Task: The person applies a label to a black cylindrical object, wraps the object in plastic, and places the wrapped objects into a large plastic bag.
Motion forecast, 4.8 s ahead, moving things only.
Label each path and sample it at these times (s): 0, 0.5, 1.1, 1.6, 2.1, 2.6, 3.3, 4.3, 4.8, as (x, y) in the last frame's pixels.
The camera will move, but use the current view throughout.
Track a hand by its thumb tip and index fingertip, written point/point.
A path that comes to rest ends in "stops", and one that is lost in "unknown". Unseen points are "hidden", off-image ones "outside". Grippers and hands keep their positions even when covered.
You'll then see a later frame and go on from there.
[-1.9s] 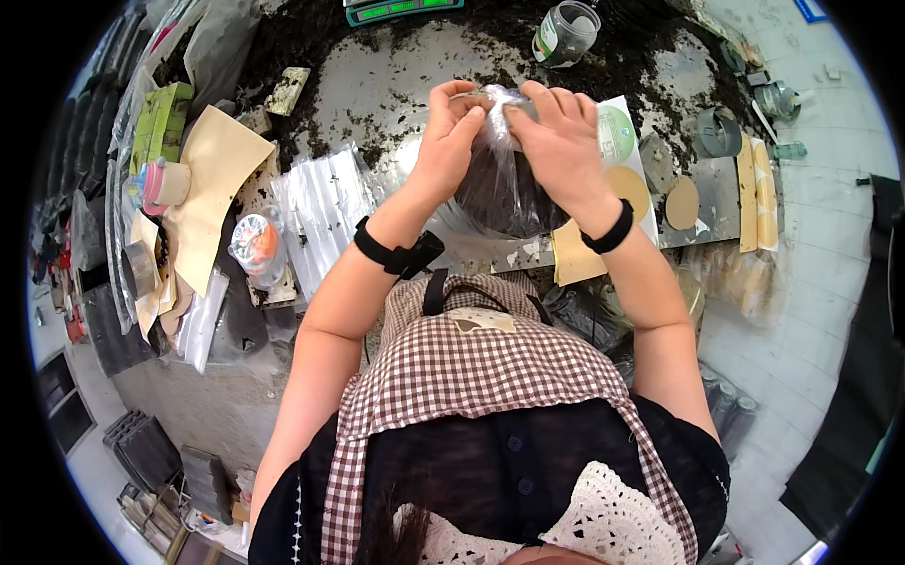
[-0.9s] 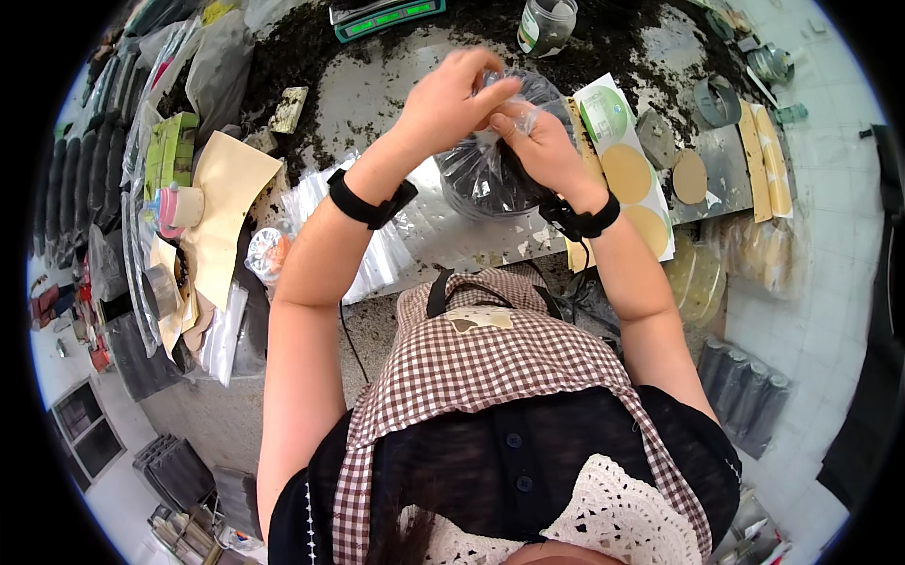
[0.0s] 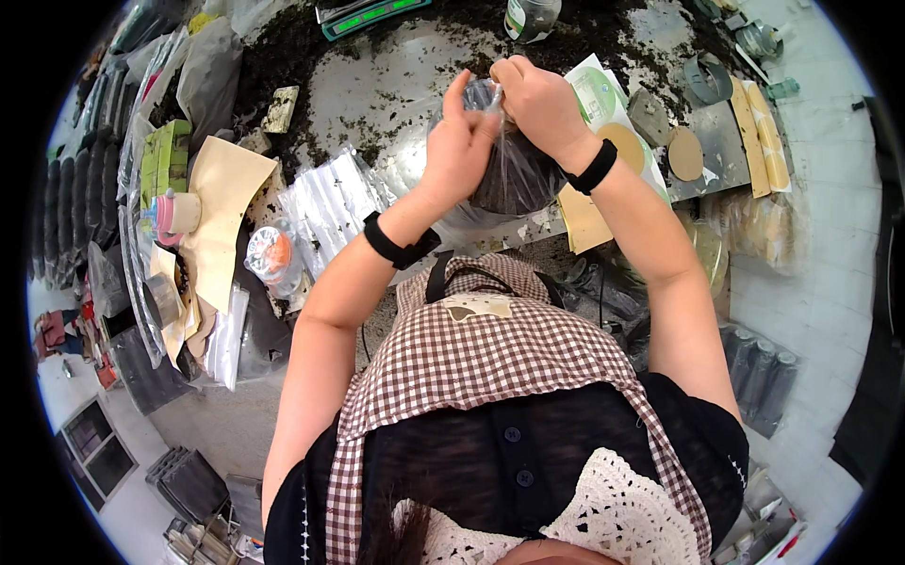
black cylinder wrapped in plastic: (506, 158) (479, 157) (441, 190) (462, 177) (507, 199) (500, 155) (522, 133) (480, 189) (531, 227)
round green and white label: (595, 96) (595, 96) (599, 98) (605, 98) (501, 128) (517, 140) hidden hidden hidden
left hand: (495, 121)/(467, 76) (444, 113)/(450, 102) (476, 170)/(484, 153) (490, 167)/(488, 127) (504, 156)/(495, 122) (525, 147)/(494, 102) (439, 186)/(429, 194) (401, 181)/(387, 164) (448, 203)/(478, 183)
right hand: (498, 89)/(508, 82) (516, 146)/(518, 143) (586, 123)/(587, 112) (607, 97)/(608, 100) (557, 161)/(548, 125) (530, 129)/(499, 85) (578, 87)/(566, 63) (509, 206)/(506, 211) (604, 232)/(569, 217)

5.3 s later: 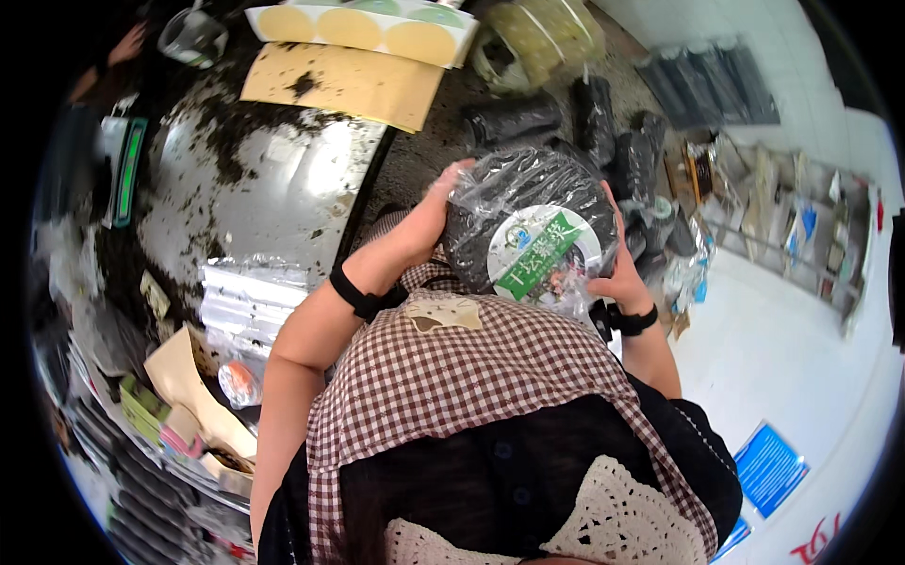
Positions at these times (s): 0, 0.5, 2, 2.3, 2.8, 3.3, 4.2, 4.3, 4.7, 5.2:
black cylinder wrapped in plastic: (530, 226) (510, 247) (484, 200) stops
folded label sheets with yellow backing: (356, 59) (356, 59) (359, 56) (364, 48) (362, 45) (349, 35) (343, 43) stops
left hand: (461, 164)/(496, 168) (513, 162)/(525, 179) (334, 288)/(335, 291) (351, 184)/(347, 177) (418, 67)/(404, 52) (412, 35)/(396, 49) (368, 79)/(330, 86) (367, 81)/(336, 90) (367, 80)/(338, 88) (346, 218)/(340, 221)
right hand: (596, 272)/(602, 184) (605, 302)/(614, 215) (462, 32)/(462, 40) (433, 59)/(431, 61) (458, 30)/(457, 27) (441, 29)/(449, 29) (445, 42)/(450, 43) (443, 38)/(447, 39) (457, 29)/(464, 29) (447, 34)/(462, 32)

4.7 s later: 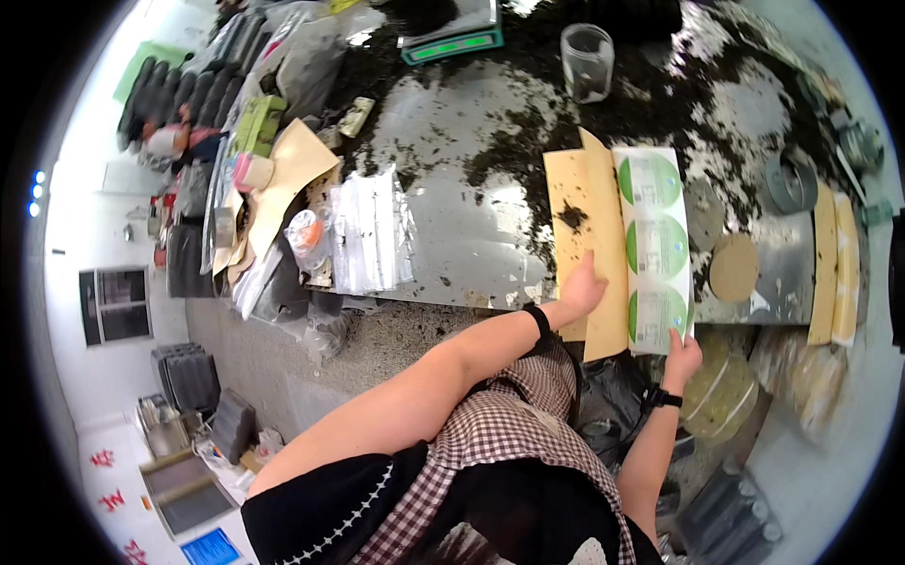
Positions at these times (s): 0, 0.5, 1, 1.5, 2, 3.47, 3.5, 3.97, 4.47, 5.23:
small clear plastic bag: hidden hidden hidden hidden hidden (368, 240) (368, 240) (377, 237) (362, 249) (369, 266)
left hand: (596, 278)/(582, 253) (473, 306)/(469, 299) (485, 324)/(484, 314) (588, 333)/(585, 327) (641, 330)/(627, 326) (452, 309)/(450, 306) (439, 303)/(437, 301) (389, 265)/(388, 265) (321, 245)/(321, 247) (326, 214)/(335, 204)
right hand: (675, 331)/(679, 334) (665, 328)/(672, 338) (601, 330)/(632, 303) (655, 319)/(660, 316) (636, 298)/(644, 297) (637, 311)/(657, 284) (638, 311)/(659, 284) (572, 333)/(576, 331) (393, 269)/(401, 267) (384, 246)/(383, 239)

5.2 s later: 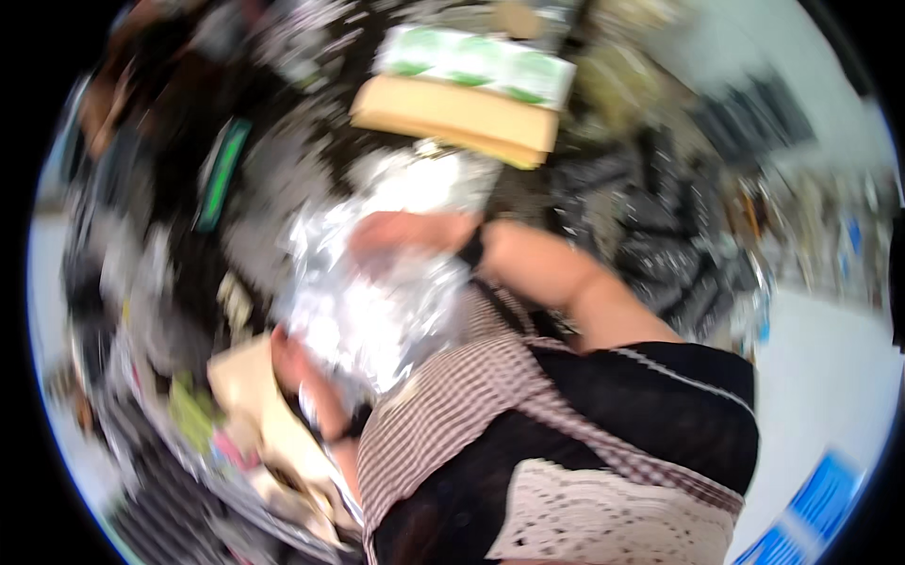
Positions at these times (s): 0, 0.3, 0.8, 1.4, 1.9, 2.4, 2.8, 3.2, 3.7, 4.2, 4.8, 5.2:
small clear plastic bag: (375, 290) (457, 196) (680, 135) (562, 162) (391, 258) (201, 452) (289, 287) (291, 231) hidden hidden hidden hidden
left hand: (296, 335)/(292, 325) (356, 243)/(380, 235) (523, 143)/(539, 145) (415, 163)/(424, 171) (356, 293)/(351, 304) (283, 357)/(288, 355) (318, 335)/(316, 335) (319, 240)/(310, 229) (370, 193)/(367, 178) (571, 324)/(575, 323) (562, 496)/(556, 494) (603, 520)/(591, 505)
right hand: (363, 243)/(355, 251) (508, 110)/(476, 114) (859, 163)/(797, 96) (672, 101)/(673, 98) (431, 187)/(431, 192) (259, 356)/(236, 341) (418, 293)/(416, 287) (544, 326)/(544, 326) (502, 427)/(493, 425) (471, 466)/(465, 465) (494, 524)/(492, 521) (490, 492)/(485, 489)

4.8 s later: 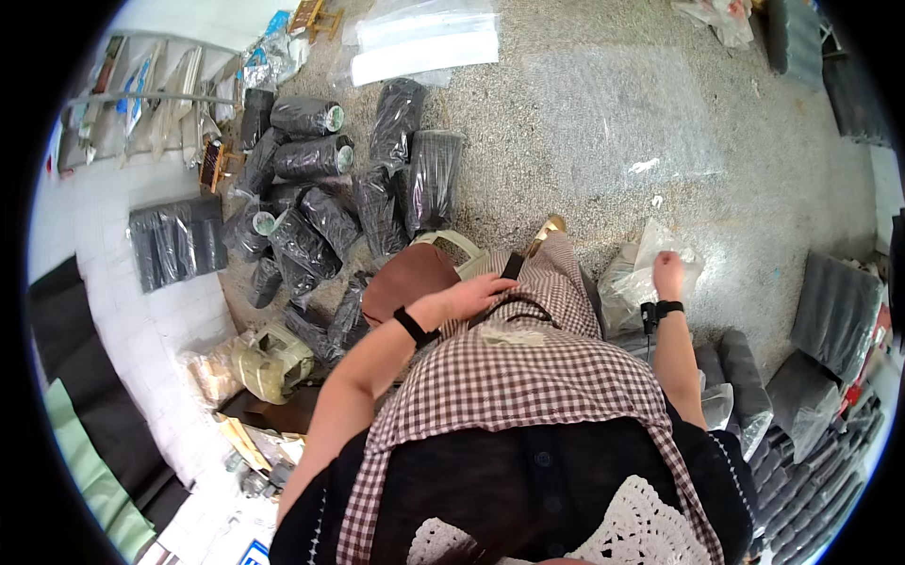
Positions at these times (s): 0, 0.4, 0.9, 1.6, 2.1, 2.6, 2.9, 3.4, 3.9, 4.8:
large clear plastic bag: (625, 120) (625, 120) (625, 120) (596, 111) (613, 119) (601, 121) (602, 116) (601, 131) (671, 90) (654, 101)
black cylinder wrapped in plastic: (434, 181) (434, 181) (434, 181) (439, 200) (486, 199) (497, 208) (497, 208) (506, 207) (536, 200) (589, 153)
left hand: (505, 297)/(519, 283) (527, 154)/(529, 169) (467, 47)/(468, 67) (534, 90)/(552, 95) (555, 100)/(557, 99) (585, 129)/(589, 133) (652, 71)/(656, 74) (629, 109)/(632, 112) (673, 79)/(676, 90) (691, 95)/(692, 89)
right hand: (657, 258)/(658, 256) (607, 287)/(607, 288) (446, 184)/(443, 191) (422, 181)/(404, 186) (482, 197)/(476, 198) (561, 130)/(554, 129) (546, 152)/(539, 149) (491, 213)/(480, 226) (536, 218)/(528, 214) (597, 186)/(586, 193)

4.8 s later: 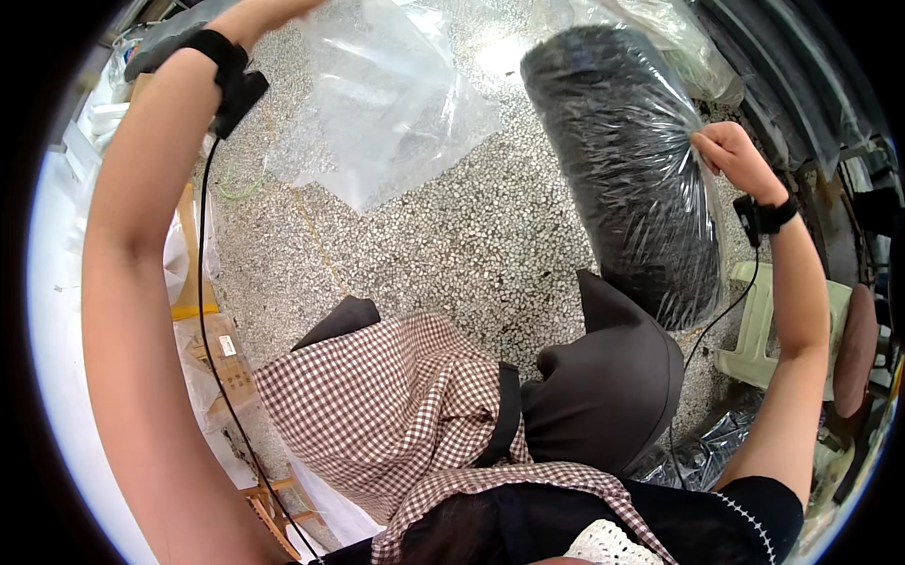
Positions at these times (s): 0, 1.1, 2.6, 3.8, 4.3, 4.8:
large clear plastic bag: (382, 106) (348, 22) (410, 76) (500, 108) (464, 153) (541, 89)
black cylinder wrapped in plastic: (629, 172) (721, 245) (698, 234) (519, 84) (478, 127) (522, 94)
right hand: (694, 138)/(716, 161) outside (701, 220)/(710, 225) (535, 40)/(522, 56) (522, 105)/(521, 100) (520, 41)/(528, 43)

